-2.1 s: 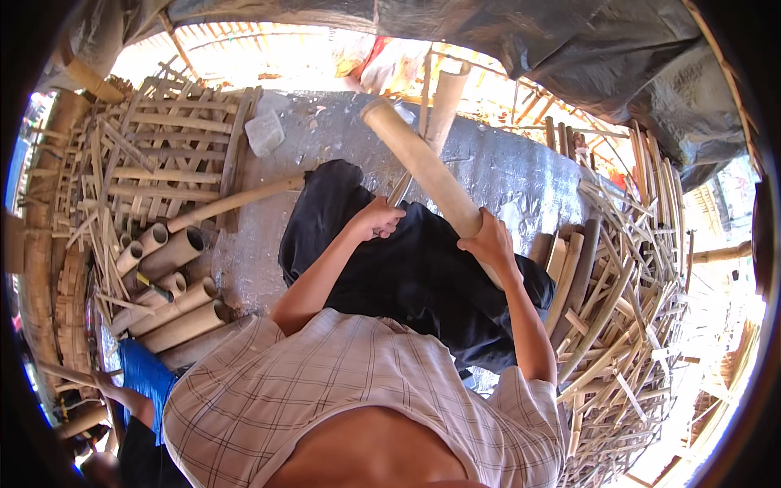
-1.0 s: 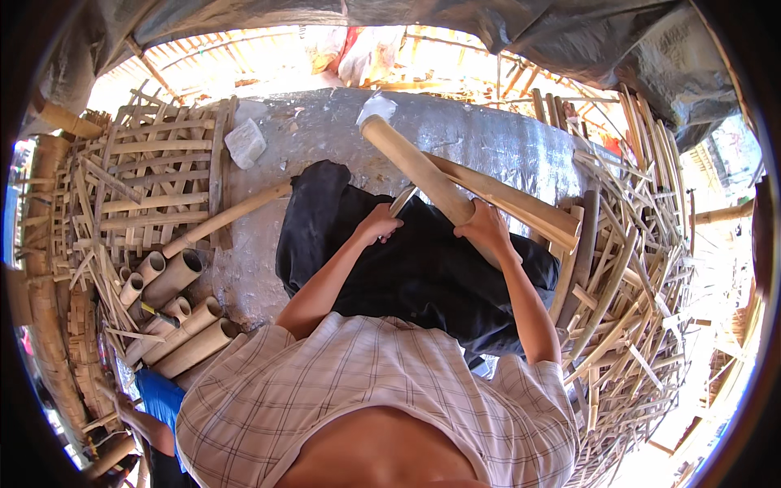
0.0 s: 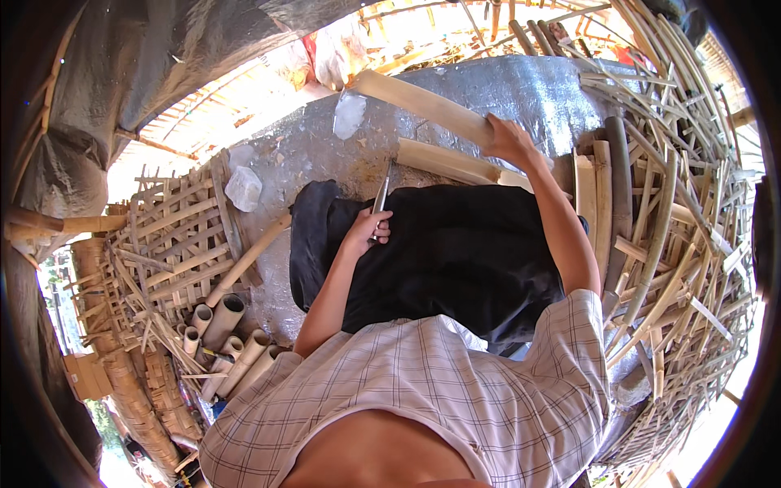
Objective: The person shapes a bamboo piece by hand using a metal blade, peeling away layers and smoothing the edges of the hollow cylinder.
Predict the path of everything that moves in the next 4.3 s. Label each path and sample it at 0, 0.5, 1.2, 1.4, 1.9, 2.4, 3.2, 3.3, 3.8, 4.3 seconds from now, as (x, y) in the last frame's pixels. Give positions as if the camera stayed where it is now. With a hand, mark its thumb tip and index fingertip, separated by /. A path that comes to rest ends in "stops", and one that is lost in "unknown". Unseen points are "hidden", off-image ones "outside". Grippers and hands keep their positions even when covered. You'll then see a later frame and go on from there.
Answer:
thick wooden baton: (445, 115) (475, 136) (467, 126) (480, 134) stops
wide split bamboo piece: (461, 165) (461, 165) (461, 165) (423, 143) (364, 195) (392, 248) (334, 222) (339, 226) (350, 223) (415, 194)
narrow bamboo slat: (471, 173) (471, 173) (471, 173) (423, 138) (405, 198) (475, 257) (392, 299) (384, 299) (365, 335) (494, 351)
left hand: (392, 214)/(382, 214) (393, 218)/(383, 217) (403, 210)/(396, 211) (407, 210)/(401, 213) (402, 204)/(396, 209) (383, 198)/(375, 209) (364, 192)/(383, 192) (367, 191)/(386, 191) (379, 196)/(392, 202) (363, 197)/(372, 202)
right hand: (487, 151)/(489, 124) (499, 144)/(499, 126) (481, 157)/(477, 149) (495, 147)/(492, 134) (471, 178)/(477, 169) (450, 256)/(465, 230) (353, 294)/(354, 259) (352, 280)/(356, 248) (371, 307)/(366, 271) (326, 397)/(323, 391)

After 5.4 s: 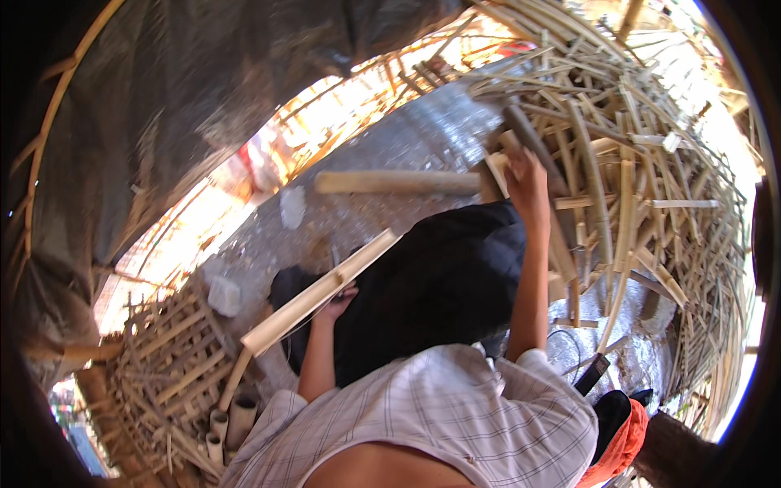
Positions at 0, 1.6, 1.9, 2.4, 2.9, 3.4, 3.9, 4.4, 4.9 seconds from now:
metal blade with steel handle: (337, 266) (289, 275) (232, 262) (237, 247) (228, 258) (229, 264) (228, 261) (228, 264) (224, 257)
thick wooden baton: (398, 183) (398, 183) (398, 183) (398, 183) (398, 183) (398, 183) (398, 183) (404, 176) (397, 107)
wide split bamboo piece: (322, 290) (245, 218) (241, 215) (251, 206) (241, 213) (237, 217) (246, 212) (250, 231) (250, 231)
left hand: (330, 272)/(338, 274) (310, 307)/(306, 305) (250, 310)/(258, 310) (228, 277)/(251, 289) (219, 285)/(244, 293) (218, 290)/(244, 298) (220, 288)/(243, 295) (219, 293)/(242, 300) (219, 264)/(242, 274)
right hand: (509, 166)/(512, 153) (294, 206)/(292, 190) (281, 212)/(281, 192) (276, 210)/(277, 190) (270, 214)/(269, 194) (272, 215)/(273, 197) (283, 221)/(280, 191) (443, 198)/(433, 172) (458, 87)/(430, 74)

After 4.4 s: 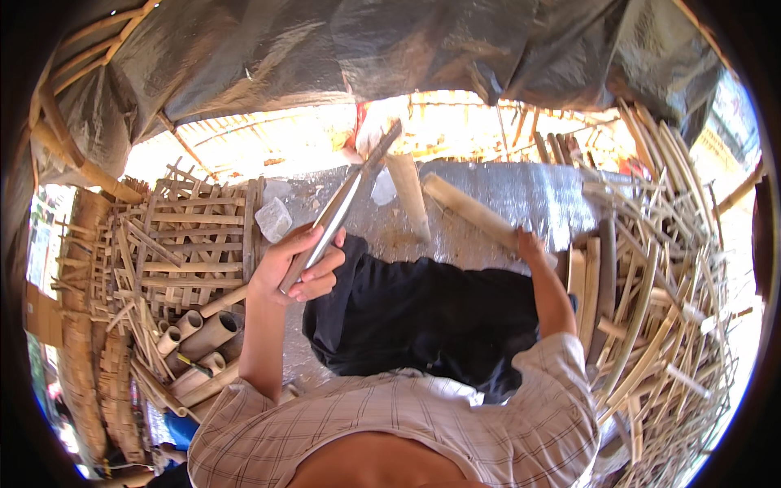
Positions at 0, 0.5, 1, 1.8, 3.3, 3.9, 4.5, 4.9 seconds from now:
metal blade with steel handle: (340, 205) (342, 197) (359, 180) (367, 174) (386, 205) (376, 194) (393, 203) (392, 204)
thick wooden baton: (486, 220) (531, 164) (566, 150) (698, 100) (452, 183) (630, 111) (454, 199) (517, 137)
left hand: (310, 225)/(332, 246) (331, 199)/(350, 223) (359, 181)/(369, 199) (379, 183)/(355, 193) (399, 230)/(389, 229) (380, 226)/(378, 220) (399, 233)/(394, 226) (394, 232)/(389, 226)
right hand: (506, 257)/(510, 231) (584, 180)/(570, 156) unknown

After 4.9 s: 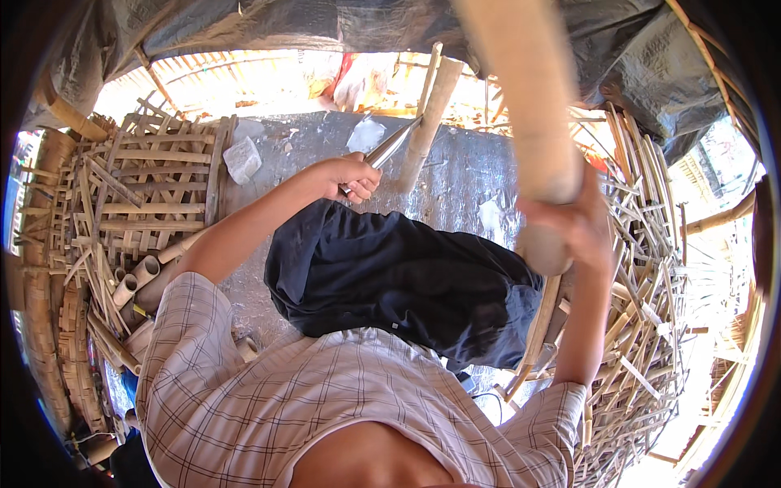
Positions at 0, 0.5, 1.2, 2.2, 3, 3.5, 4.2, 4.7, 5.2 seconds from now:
metal blade with steel handle: (384, 151) (391, 162) (379, 166) (373, 175) (378, 186) (361, 227) stops
thick wooden baton: (537, 110) (450, 168) (615, 136) (542, 136) (472, 170) (418, 221) (423, 224) (424, 240) (419, 218)
thin bamboo strip: (425, 98) (425, 98) (425, 98) (425, 98) (425, 98) (425, 98) (425, 98) (411, 203) (381, 195)
left hand: (382, 180)/(377, 174) (388, 191)/(385, 184) (367, 200)/(367, 193) (361, 213)/(360, 204) (364, 220)/(359, 213) (357, 247)/(355, 246) (379, 154)/(369, 140) (393, 162)/(392, 149) (331, 146)/(331, 146)
right hand: (526, 204)/(534, 153) (473, 240)/(493, 204) (550, 173)/(569, 123) (480, 187)/(511, 121) (466, 234)/(474, 193) (444, 264)/(457, 237) (443, 270)/(456, 245) (443, 276)/(452, 255) (444, 259)/(454, 235)

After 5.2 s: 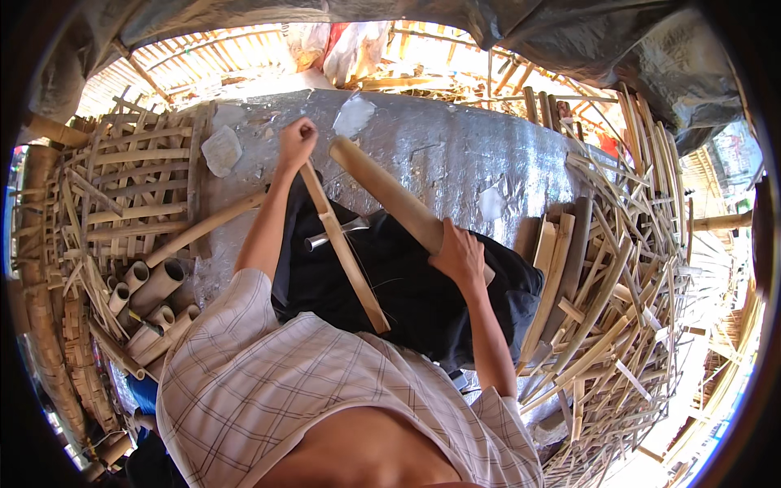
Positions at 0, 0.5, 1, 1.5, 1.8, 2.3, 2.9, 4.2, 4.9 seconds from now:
thick wooden baton: (409, 210) (382, 189) (389, 182) (389, 182) (389, 182) (384, 183) (554, 249) (518, 226) (518, 226)
thin bamboo strip: (340, 244) (263, 287) (316, 257) (659, 324) hidden hidden hidden hidden hidden
left hand: (312, 131)/(311, 131) (184, 202)/(185, 199) (245, 92)/(246, 81) (363, 178)/(365, 148) (313, 219)/(317, 194) (324, 252)/(325, 232) (334, 244)/(329, 229) (325, 239)/(329, 228) (326, 237)/(330, 229)
right hand: (436, 254)/(447, 228) (418, 216)/(423, 190) (327, 275)/(326, 262) (645, 340)/(666, 339) (557, 265)/(575, 260) (403, 194)/(400, 173) (548, 274)/(565, 262) (527, 335)/(534, 335) (513, 337)/(529, 341)

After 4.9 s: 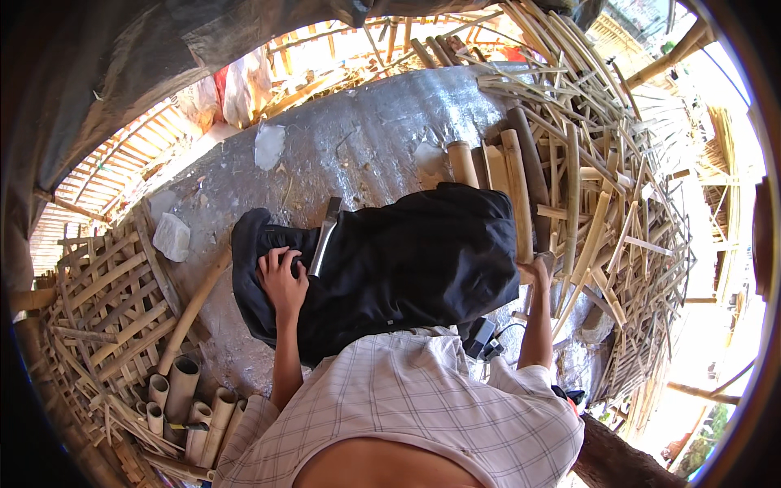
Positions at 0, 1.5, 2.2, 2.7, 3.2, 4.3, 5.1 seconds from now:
hollow bamboo tube: (519, 198) (366, 161) (362, 139) (348, 145) (372, 147) (307, 216) (346, 221)
left hand: (298, 262)/(297, 254) (349, 180)/(336, 139) (342, 159)/(333, 124) (326, 171)/(317, 134) (377, 165)/(370, 132) (325, 231)/(281, 158) (258, 213)/(281, 192)
right hand: (515, 264)/(532, 260) (332, 180)/(318, 141) (481, 142)/(489, 138) (490, 139)/(496, 138) (444, 110)/(461, 103) (312, 192)/(312, 186) (299, 267)/(299, 232)

